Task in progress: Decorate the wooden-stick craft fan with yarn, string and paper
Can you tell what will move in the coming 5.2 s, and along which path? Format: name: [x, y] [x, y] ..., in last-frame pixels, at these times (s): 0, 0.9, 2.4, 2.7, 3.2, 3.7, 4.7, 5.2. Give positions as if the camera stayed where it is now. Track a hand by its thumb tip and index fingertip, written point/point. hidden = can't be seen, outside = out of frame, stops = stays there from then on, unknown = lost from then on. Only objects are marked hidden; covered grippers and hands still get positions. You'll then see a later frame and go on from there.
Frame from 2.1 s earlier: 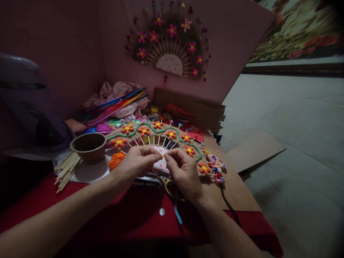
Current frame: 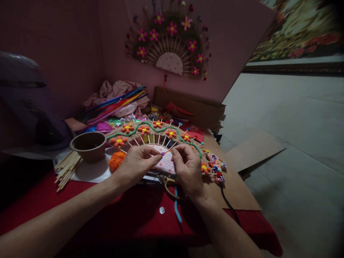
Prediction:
short strand of orange yarn: [166, 152] [162, 153] [166, 148] [164, 149] [162, 157] [163, 158] [154, 161] [156, 178]
left hand: [165, 156]/[164, 161] [166, 155]/[165, 161] [165, 152]/[164, 155] [162, 148]/[161, 150] [166, 153]/[163, 150] [161, 150]/[158, 150] [161, 149]/[156, 155] [155, 172]/[149, 178]
right hand: [173, 149]/[172, 154] [166, 155]/[161, 150] [172, 149]/[172, 149] [171, 149]/[171, 149] [167, 153]/[166, 152] [168, 152]/[167, 152] [157, 168]/[157, 162] [165, 159]/[161, 158]

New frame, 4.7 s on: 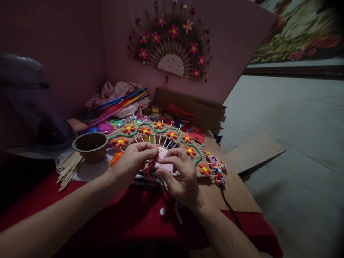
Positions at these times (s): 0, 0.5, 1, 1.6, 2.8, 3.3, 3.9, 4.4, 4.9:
wooden-stick craft fan with orange flowers: [160, 141] [160, 141] [160, 141] [159, 143] hidden [160, 143] [160, 144] [162, 145] [174, 150]
short strand of orange yarn: [156, 162] [158, 178] [151, 191] stops
left hand: [163, 150]/[158, 156] [156, 172]/[150, 178] [152, 170]/[148, 172] [149, 158]/[153, 147] unknown
right hand: [159, 169]/[158, 163] [166, 160]/[162, 159] [166, 157]/[162, 159] [190, 114]/[186, 124] [170, 121]/[164, 120] [167, 116]/[159, 114] [165, 117]/[160, 115] [183, 114]/[181, 115] [219, 141]/[211, 137]

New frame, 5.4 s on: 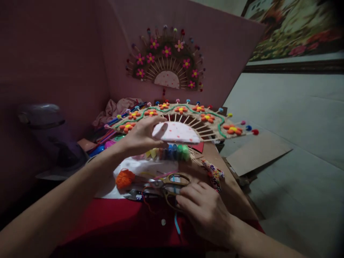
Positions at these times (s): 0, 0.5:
wooden-stick craft fan with orange flowers: [177, 122] [168, 106]
left hand: [169, 144]/[168, 124] [158, 133]/[159, 107]
right hand: [184, 202]/[176, 201] [156, 160]/[160, 146]

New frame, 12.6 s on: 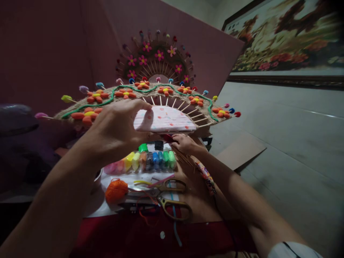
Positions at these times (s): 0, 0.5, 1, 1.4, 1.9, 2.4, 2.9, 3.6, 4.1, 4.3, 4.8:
wooden-stick craft fan with orange flowers: [156, 105] [169, 126] [154, 110] [151, 130] [151, 143] [156, 147] [158, 152] [159, 153] [160, 158] [160, 158] [157, 153]
small red paper sheet: [168, 138] [172, 143] [178, 149] [183, 156] [195, 171] [204, 185] [201, 187] [198, 190] [194, 195] [194, 195] [188, 188]
left hand: [159, 130]/[152, 117] [168, 146]/[165, 131] [156, 119]/[152, 113] [154, 141]/[150, 130] [156, 156]/[153, 144] [157, 162]/[155, 150] [157, 172]/[156, 156] [160, 171]/[154, 155] [157, 167]/[156, 156] [155, 167]/[157, 156] [156, 167]/[153, 153]

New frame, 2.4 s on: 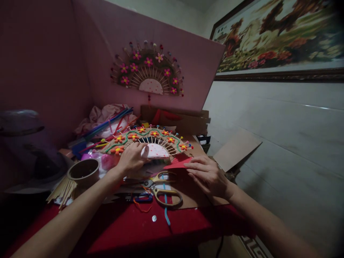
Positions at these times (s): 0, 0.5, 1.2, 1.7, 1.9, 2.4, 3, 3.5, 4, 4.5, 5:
wooden-stick craft fan with orange flowers: [148, 143] [149, 147] [150, 149] [151, 152] [151, 152] [149, 148] [145, 143] [144, 145] stops
small red paper sheet: [178, 165] [176, 166] [174, 168] [170, 171] [170, 171] [167, 168] [164, 168] [164, 167] [171, 161] [164, 165] [154, 164]
left hand: [149, 157]/[148, 146] [149, 166]/[149, 152] [153, 165]/[147, 151] [149, 161]/[149, 152] [148, 161]/[149, 152] [149, 162]/[146, 149] [141, 152]/[143, 144] [139, 153]/[142, 147] [141, 155]/[146, 145] [157, 159]/[163, 173] [141, 156]/[146, 151]
right hand: [192, 175]/[184, 173] [191, 176]/[183, 176] [187, 181]/[182, 180] [185, 181]/[178, 179] [185, 181]/[178, 179] [174, 177]/[172, 179] [169, 178]/[166, 179] [170, 179]/[167, 180] [180, 168]/[172, 166] [181, 184]/[170, 176] [186, 189]/[177, 183]

